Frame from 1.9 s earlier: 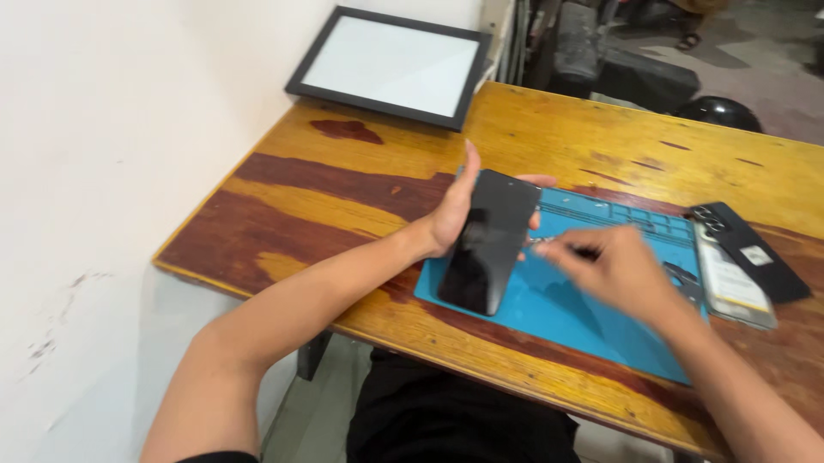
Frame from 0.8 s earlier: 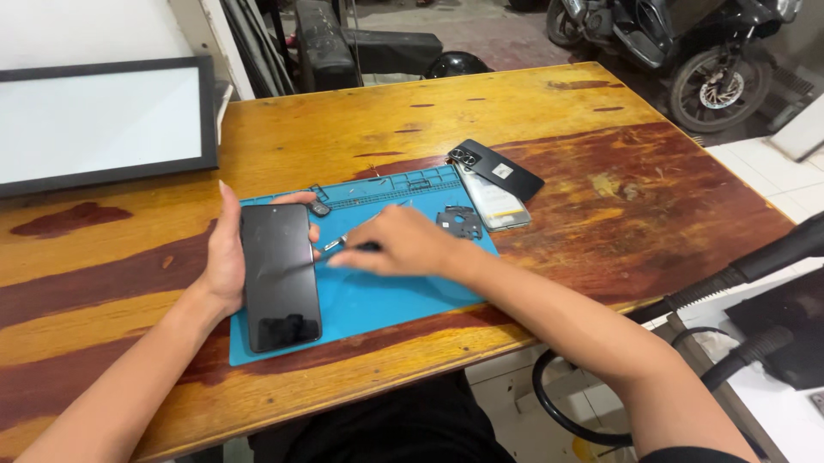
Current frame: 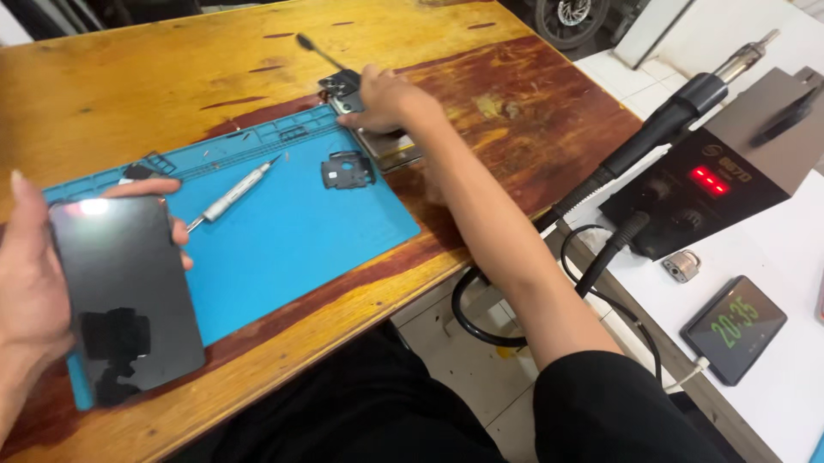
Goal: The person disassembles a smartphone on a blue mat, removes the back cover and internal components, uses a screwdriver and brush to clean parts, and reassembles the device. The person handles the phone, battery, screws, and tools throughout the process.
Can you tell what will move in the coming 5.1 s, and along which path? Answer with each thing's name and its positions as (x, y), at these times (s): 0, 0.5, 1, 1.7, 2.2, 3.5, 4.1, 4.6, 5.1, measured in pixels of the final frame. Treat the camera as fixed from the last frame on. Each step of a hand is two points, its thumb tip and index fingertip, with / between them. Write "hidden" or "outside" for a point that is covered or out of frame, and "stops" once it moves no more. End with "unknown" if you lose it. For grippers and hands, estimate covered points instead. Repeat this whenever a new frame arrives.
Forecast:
black cleaning brush: (345, 72) (272, 86) (353, 66) (361, 68) (372, 63) (339, 36) (342, 78) (348, 86) (343, 88)
black phone back cover: (360, 105) (305, 145) (210, 258) stops
phone in clear case: (386, 144) (386, 144) (386, 144) (379, 139) (380, 136) (383, 138) (385, 138) (400, 158) (404, 169)
left hand: (17, 178)/(165, 195) (12, 184)/(168, 199) (8, 176)/(169, 193) (21, 179)/(176, 195) (25, 179)/(177, 192) (28, 181)/(176, 198) (33, 178)/(177, 197) stops
right hand: (341, 127)/(376, 80) (306, 168)/(317, 111) (354, 136)/(382, 92) (358, 132)/(394, 95) (365, 120)/(398, 97) (346, 91)/(356, 72) (349, 127)/(365, 99) (363, 139)/(375, 98) (348, 124)/(368, 105)

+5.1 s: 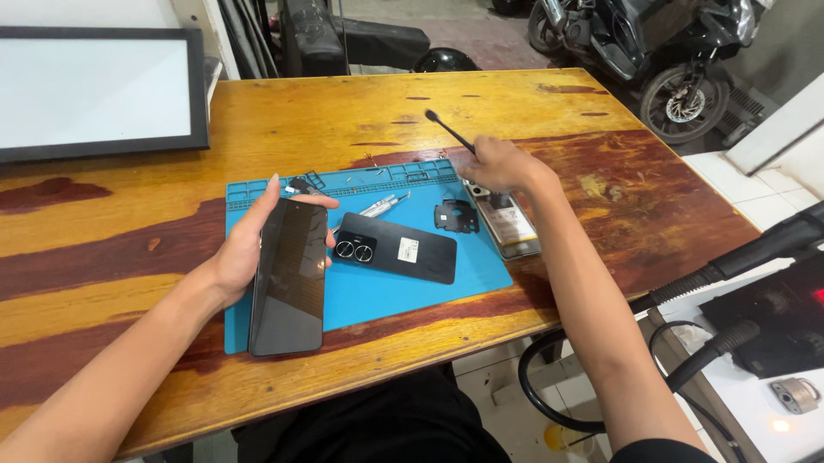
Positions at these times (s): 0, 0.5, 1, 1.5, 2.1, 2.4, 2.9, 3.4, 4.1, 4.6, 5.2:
black smartphone with open back: (290, 277) (282, 268) (291, 264) (301, 260) (294, 267) (287, 268) (257, 251) (256, 250) (261, 239) (267, 239) (277, 230)
black cleaning brush: (463, 141) (366, 204) (344, 214) (353, 205) (341, 237) (337, 298) (318, 254) (316, 288) (347, 264) (342, 235) (346, 202)
left hand: (271, 174)/(338, 207) (243, 161)/(327, 187) (242, 169)/(329, 192) (250, 171)/(330, 181) (250, 172)/(321, 192) (272, 179)/(330, 192) (237, 219)/(285, 173) (233, 220)/(290, 188) (233, 200)/(299, 157) (242, 197)/(306, 163) (210, 154)/(263, 168)
right hand: (462, 170)/(480, 158) (392, 283)/(385, 223) (369, 214)/(385, 235) (371, 206)/(377, 234) (359, 242)/(380, 248) (353, 293)/(379, 287) (333, 269)/(360, 271) (334, 280)/(362, 276) (350, 260)/(370, 247) (358, 235)/(380, 235) (358, 211)/(383, 225)

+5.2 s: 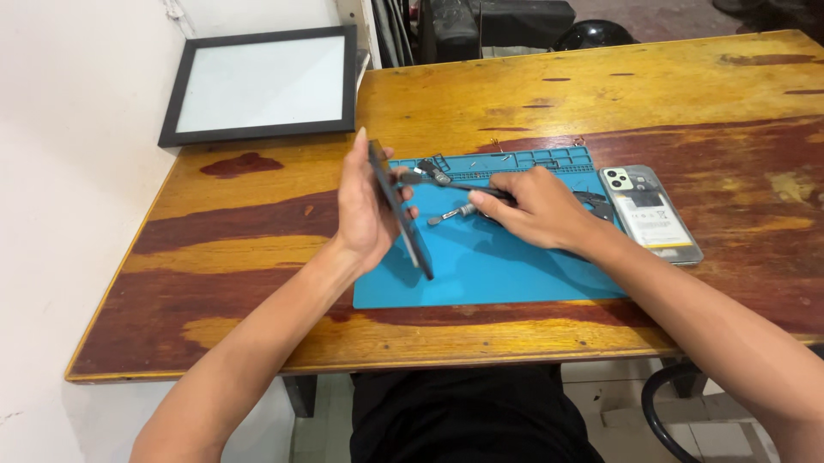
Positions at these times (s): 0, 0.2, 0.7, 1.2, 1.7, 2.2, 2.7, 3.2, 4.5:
black smartphone with open back: (400, 210) (415, 191) (430, 189) (427, 167) (437, 170) (428, 179) (407, 204) (407, 204) (415, 214)
black cleaning brush: (463, 186) (471, 167) (462, 169) (485, 142) (500, 127) (451, 179) (438, 207) (452, 194) (499, 166)
left hand: (353, 141)/(393, 154) (367, 148)/(416, 144) (410, 173)/(400, 147) (434, 185)/(420, 151) (444, 199)/(424, 149) (398, 161)/(443, 172) (374, 151)/(458, 171) (370, 147)/(456, 157) (404, 239)/(466, 163)
right hand: (475, 196)/(498, 211) (469, 198)/(499, 205) (455, 229)/(485, 211) (464, 201)/(499, 194) (469, 193)/(500, 183) (449, 226)/(477, 212) (454, 218)/(464, 214) (473, 195)/(486, 208) (517, 177)/(523, 184)

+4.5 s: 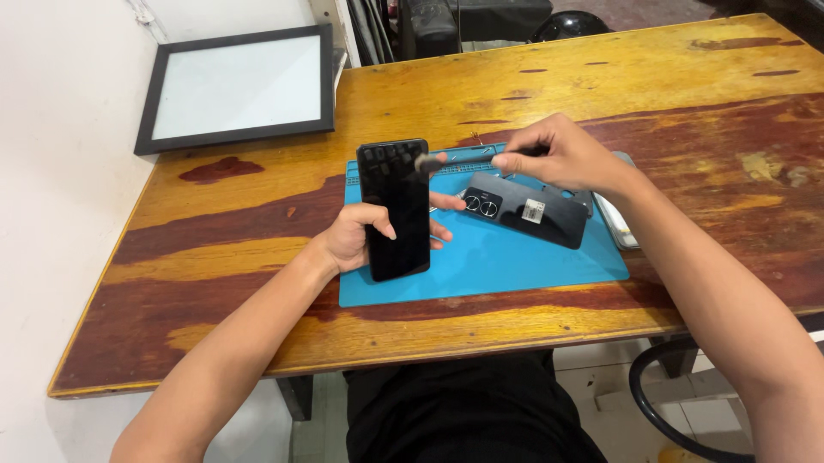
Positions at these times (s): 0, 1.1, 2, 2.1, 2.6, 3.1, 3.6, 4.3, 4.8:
black smartphone with open back: (395, 210) (358, 180) (395, 202) (391, 206) (392, 183) (391, 182) (386, 193) (374, 199) (387, 214)
black cleaning brush: (479, 158) (421, 240) (442, 197) (447, 183) (441, 191) (442, 202) (441, 218) (431, 252) (437, 206)
left hand: (384, 236)/(445, 156) (335, 177)/(394, 130) (376, 155)/(425, 176) (375, 156)/(418, 180) (373, 160)/(383, 167) (384, 161)/(388, 149) (362, 151)/(407, 161) (351, 151)/(386, 177) (372, 155)/(395, 187)
right hand: (497, 169)/(503, 176) (440, 243)/(465, 241) (462, 203)/(479, 204) (466, 186)/(484, 193) (456, 197)/(482, 199) (457, 206)/(474, 206) (457, 222)/(477, 222) (451, 253)/(484, 238) (454, 219)/(488, 220)

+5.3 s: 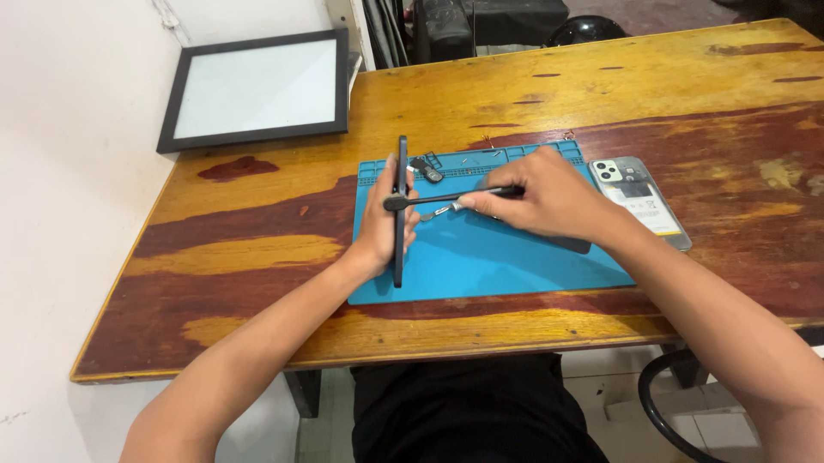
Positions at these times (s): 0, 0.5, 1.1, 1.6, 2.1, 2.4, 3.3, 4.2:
black smartphone with open back: (400, 212) (408, 222) (381, 197) (382, 202) (381, 203) (399, 214) (397, 221) (377, 193)
black cleaning brush: (451, 197) (461, 229) (433, 255) (424, 250) (414, 253) (450, 204) (450, 185) (497, 154)
left hand: (392, 161)/(413, 186) (399, 164)/(420, 194) (365, 152)/(397, 161) (365, 149)/(400, 172) (364, 154)/(411, 180) (386, 170)/(448, 195) (374, 238)/(445, 203) (377, 185)/(401, 175)
right hand: (468, 211)/(488, 214) (481, 230)/(513, 233) (460, 253)/(481, 237) (464, 249)/(490, 232) (459, 248)/(481, 227) (475, 208)/(505, 200) (469, 189)/(498, 209) (510, 156)/(531, 161)

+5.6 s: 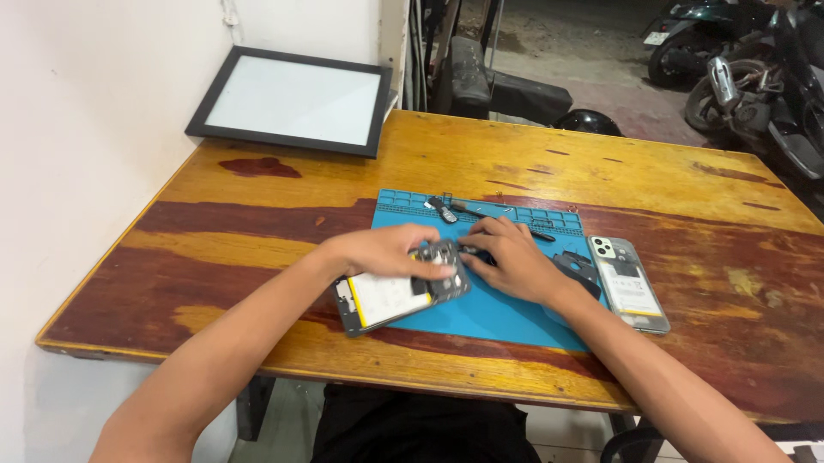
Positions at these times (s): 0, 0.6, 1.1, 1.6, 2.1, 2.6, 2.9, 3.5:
black smartphone with open back: (402, 289) (430, 307) (417, 306) stops
thin metal pry tool: hidden (473, 254) (487, 195) (408, 274) (396, 277) stops
left hand: (449, 273)/(442, 266) (475, 306)/(467, 280) (473, 266)/(470, 264) (462, 210)/(455, 227) (472, 217)/(463, 232) stops
right hand: (467, 263)/(462, 242) (470, 262)/(463, 255) (477, 192)/(477, 187) (425, 279)/(404, 264) (420, 287)/(391, 275) stops

